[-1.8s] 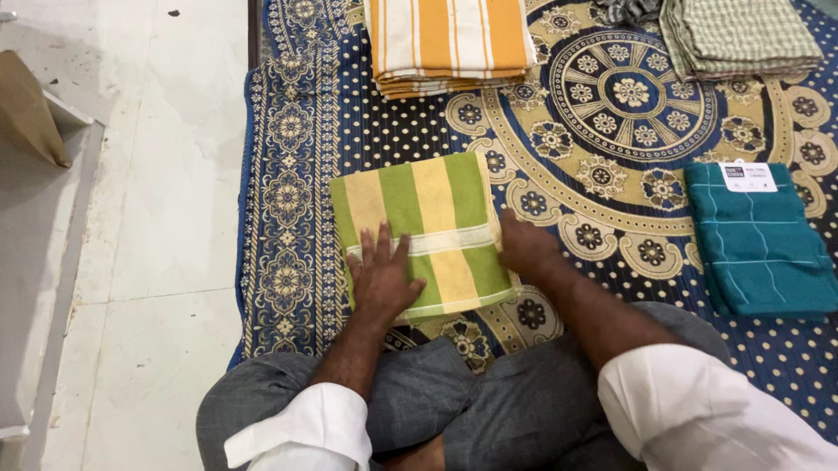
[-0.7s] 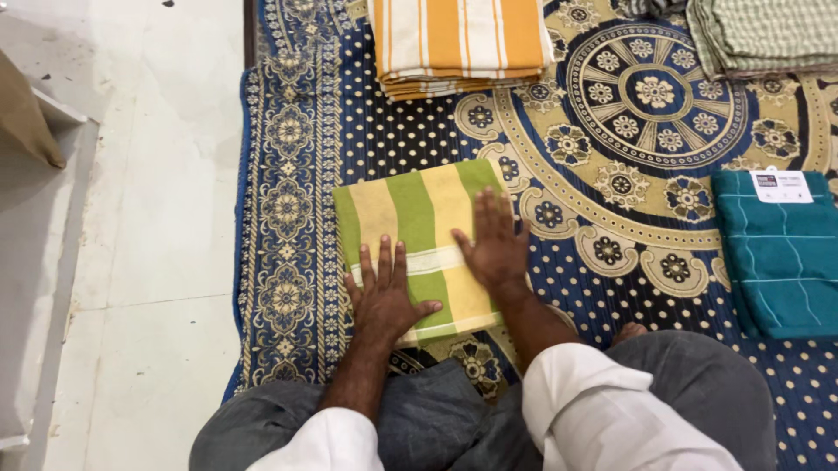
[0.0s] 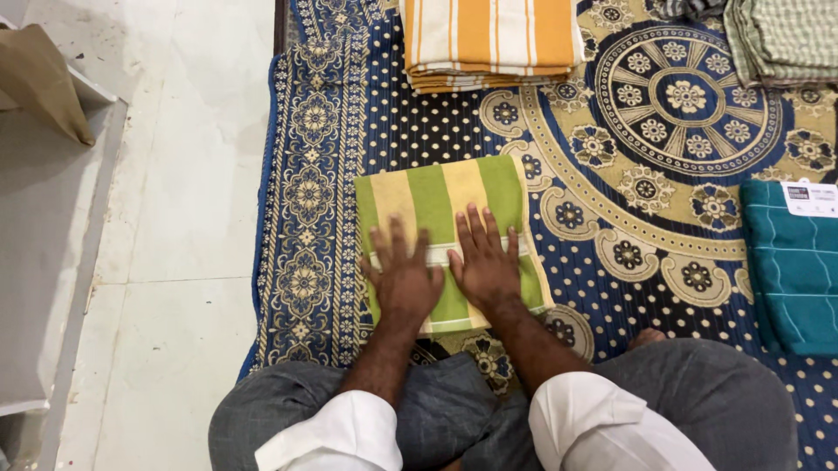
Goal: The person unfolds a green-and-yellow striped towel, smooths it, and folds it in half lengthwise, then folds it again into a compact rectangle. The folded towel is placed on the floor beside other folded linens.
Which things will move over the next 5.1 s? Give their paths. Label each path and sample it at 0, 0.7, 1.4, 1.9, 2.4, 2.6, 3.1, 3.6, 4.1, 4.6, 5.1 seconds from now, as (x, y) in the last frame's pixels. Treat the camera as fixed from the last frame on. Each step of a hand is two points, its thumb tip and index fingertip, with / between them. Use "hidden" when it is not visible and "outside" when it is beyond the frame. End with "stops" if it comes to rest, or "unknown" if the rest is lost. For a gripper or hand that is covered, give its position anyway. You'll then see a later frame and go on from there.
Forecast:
green-and-yellow striped towel: (452, 246) (460, 256) (423, 293) (394, 138) (444, 239) (446, 247) (446, 240) (446, 240) (458, 242) (471, 239) (443, 243)
left hand: (436, 266)/(415, 226) (413, 257)/(418, 252) (353, 267)/(332, 240) (317, 190)/(275, 145) (400, 305)/(391, 297) (405, 329)/(400, 323) (435, 264)/(417, 226) (451, 291)/(414, 220) (400, 254)/(394, 244) (372, 251)/(345, 242) (344, 238)/(316, 225)
right hand: (452, 250)/(463, 212) (430, 326)/(423, 251) (480, 340)/(462, 288) (540, 151)/(518, 127) (499, 292)/(468, 275) (513, 306)/(465, 284) (428, 264)/(423, 228) (486, 231)/(508, 194) (513, 242)/(520, 219) (522, 263)/(549, 257) (509, 282)/(562, 264)

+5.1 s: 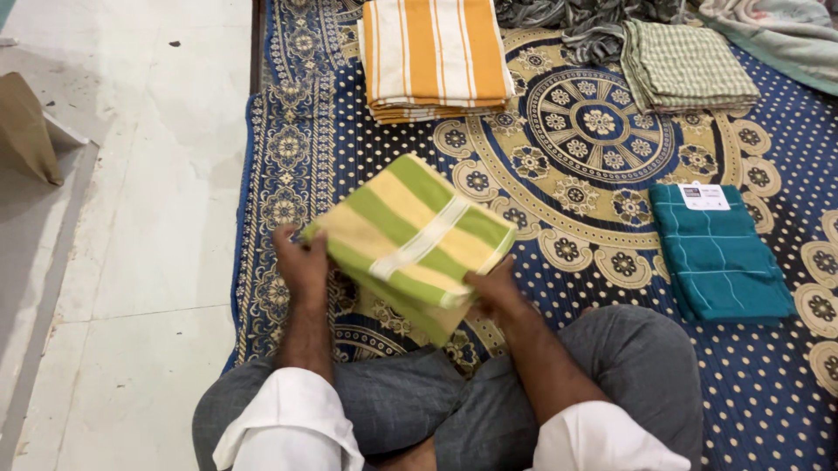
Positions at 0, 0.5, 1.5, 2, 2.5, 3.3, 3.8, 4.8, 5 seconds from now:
left hand: (323, 240)/(298, 231) (401, 316)/(402, 277) (332, 247)/(307, 221) (414, 297)/(392, 238) (415, 300)/(389, 236) (407, 275)/(387, 235) (379, 220)/(383, 227) (403, 275)/(393, 227) (406, 282)/(393, 227)
right hand: (470, 277)/(514, 263) (496, 255)/(499, 234) (459, 258)/(456, 244) (398, 282)/(393, 240) (472, 217)/(505, 193) (499, 248)/(500, 225) (456, 216)/(469, 227) (412, 273)/(401, 235) (427, 261)/(437, 221)

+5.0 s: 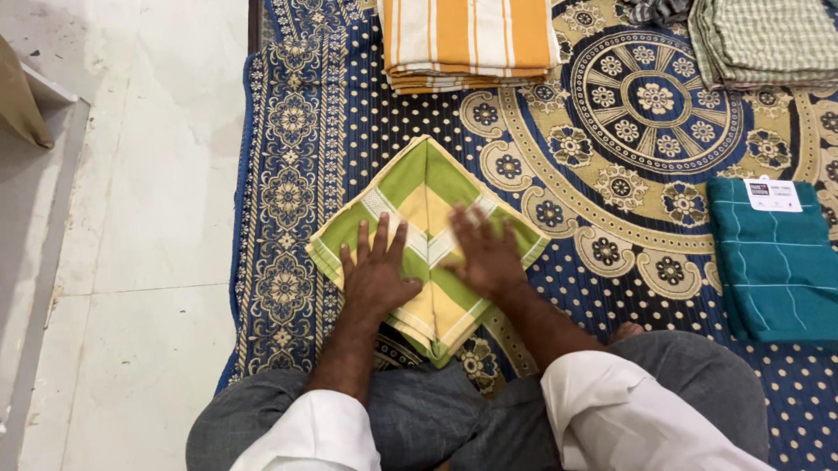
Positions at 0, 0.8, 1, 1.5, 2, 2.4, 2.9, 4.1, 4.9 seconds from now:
left hand: (417, 286)/(402, 220) (388, 252)/(343, 216) (358, 258)/(331, 222) (349, 277)/(346, 252) (361, 250)/(357, 243) (332, 270)/(286, 225) (414, 301)/(407, 236) (409, 301)/(395, 241) (387, 239)/(383, 237)
right hand: (441, 262)/(455, 213) (454, 253)/(472, 208) (490, 232)/(509, 200) (519, 238)/(528, 233) (498, 198)/(491, 206) (428, 278)/(428, 240) (449, 258)/(462, 212) (524, 263)/(523, 229) (519, 235)/(528, 224)

